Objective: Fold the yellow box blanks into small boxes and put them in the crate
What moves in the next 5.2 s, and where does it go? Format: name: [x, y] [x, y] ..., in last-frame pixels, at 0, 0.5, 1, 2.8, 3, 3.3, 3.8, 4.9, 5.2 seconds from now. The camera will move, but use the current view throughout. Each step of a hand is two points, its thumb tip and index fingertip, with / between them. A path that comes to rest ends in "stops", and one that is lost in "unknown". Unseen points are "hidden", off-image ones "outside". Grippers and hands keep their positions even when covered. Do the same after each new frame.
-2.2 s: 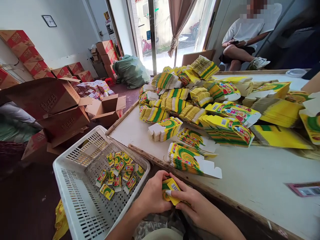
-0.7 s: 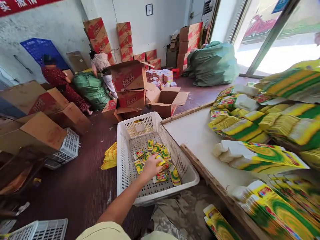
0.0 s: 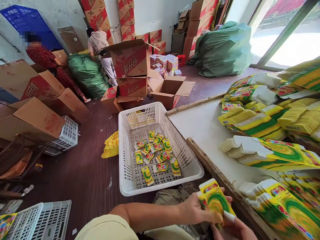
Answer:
small yellow printed box: [216, 202] [210, 192] [208, 186] [225, 198] [220, 195] [223, 205] [238, 209] hidden hidden
small yellow printed box: hidden hidden hidden hidden hidden hidden hidden [220, 180] [228, 186]
left hand: [222, 220]/[225, 193] [206, 185]/[229, 193] [209, 187]/[211, 177] unknown

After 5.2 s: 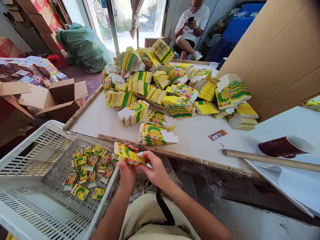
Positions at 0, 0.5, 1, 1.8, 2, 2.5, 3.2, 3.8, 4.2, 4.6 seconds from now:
small yellow printed box: [129, 155] [134, 159] [133, 161] [155, 172] [153, 170] [143, 173] [144, 169] [41, 205] stops
small yellow printed box: [156, 133] [156, 133] [156, 133] [156, 133] [156, 133] [156, 133] [156, 133] [153, 131] [153, 132] [122, 157]
left hand: [116, 160]/[132, 150] [123, 158]/[130, 153] [126, 156]/[127, 154] [148, 174]/[145, 155] [146, 173]/[144, 157] [145, 175]/[140, 158] [142, 173]/[144, 160] [117, 163]/[115, 156] [144, 165]/[143, 155] [118, 151]/[130, 150]
right hand: [137, 167]/[138, 157] [139, 160]/[143, 162] [140, 164]/[141, 165] [143, 160]/[139, 152] [145, 160]/[139, 151] [141, 175]/[134, 164] [145, 172]/[141, 168] [162, 139]/[159, 134] [161, 141]/[157, 132] [133, 179]/[133, 162]

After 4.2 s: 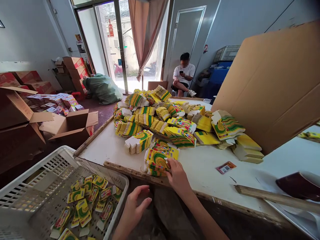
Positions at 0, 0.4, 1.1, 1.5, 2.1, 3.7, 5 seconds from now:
small yellow printed box: [159, 161] [130, 185] [144, 184] [143, 188] [159, 203] [88, 196] hidden
small yellow printed box: hidden [161, 163] [161, 163] [161, 163] [161, 163] [160, 163] [143, 191]
left hand: [151, 198]/[149, 186] [127, 178]/[137, 178] [141, 185]/[144, 185] [135, 189]/[135, 176] [160, 224]/[155, 191] [112, 197]/[105, 181] [140, 187]/[143, 186]
right hand: [168, 171]/[164, 161] [140, 212]/[141, 192] [151, 191]/[146, 186] [155, 190]/[150, 191] [155, 191]/[151, 181] [168, 167]/[168, 164] [151, 194]/[147, 192]

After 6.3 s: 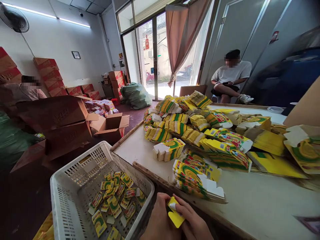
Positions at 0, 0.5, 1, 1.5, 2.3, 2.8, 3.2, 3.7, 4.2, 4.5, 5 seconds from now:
small yellow printed box: [175, 212] [180, 222] [122, 187] hidden hidden hidden hidden hidden hidden hidden hidden
small yellow printed box: [195, 177] [195, 177] [191, 174] [164, 196] [174, 210] [180, 208] [181, 217] [172, 214] [162, 199] hidden hidden
small yellow printed box: hidden hidden hidden [194, 177] [194, 177] [194, 177] [194, 177] [194, 177] [194, 177] [191, 174] [161, 193]
left hand: [177, 224]/[173, 203] outside/[183, 213] [143, 196]/[136, 177] [169, 204]/[172, 191] [162, 216]/[171, 200] [181, 236]/[176, 195] outside/[180, 213] [174, 232]/[171, 208] [160, 210]/[157, 192] [131, 190]/[123, 178] [159, 191]/[168, 183]
right hand: [180, 217]/[170, 207] [188, 237]/[181, 228] [198, 185]/[198, 178] [180, 208]/[177, 193] [190, 212]/[182, 210] [189, 210]/[191, 189] [180, 209]/[170, 193] [179, 222]/[170, 208] [179, 209]/[177, 189] [199, 185]/[197, 178] [177, 212]/[172, 195]

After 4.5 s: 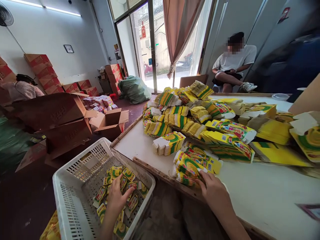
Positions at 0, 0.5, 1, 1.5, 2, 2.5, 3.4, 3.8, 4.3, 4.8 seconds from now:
small yellow printed box: [191, 167] [161, 188] [169, 188] [176, 204] [184, 207] [178, 202] [174, 210] [174, 208] [171, 201] hidden
left hand: [131, 184]/[124, 173] [158, 186]/[167, 177] unknown
right hand: [200, 177]/[198, 170] [178, 205]/[172, 189] [176, 200]/[173, 192] [183, 211]/[178, 199] [187, 195]/[181, 190] [184, 199]/[173, 193] [173, 218]/[170, 191] [181, 219]/[171, 200] [176, 205]/[175, 183] [201, 173]/[198, 168]

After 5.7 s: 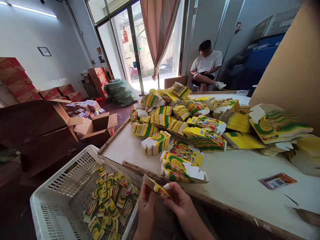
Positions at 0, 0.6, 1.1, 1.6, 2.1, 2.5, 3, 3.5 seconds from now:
small yellow printed box: [158, 188] [164, 200] [169, 206] [162, 207] [153, 196] hidden hidden hidden
small yellow printed box: [181, 165] [181, 165] [181, 165] [181, 165] [181, 165] [175, 163] [170, 165] [149, 188]
left hand: [151, 190]/[155, 186] [172, 225]/[165, 191] [169, 223]/[168, 200] [162, 220]/[161, 200] [150, 204]/[146, 188] [140, 197]/[137, 186] [165, 202]/[161, 184] [141, 189]/[153, 186]
right hand: [162, 200]/[163, 197] [167, 205]/[163, 195] unknown

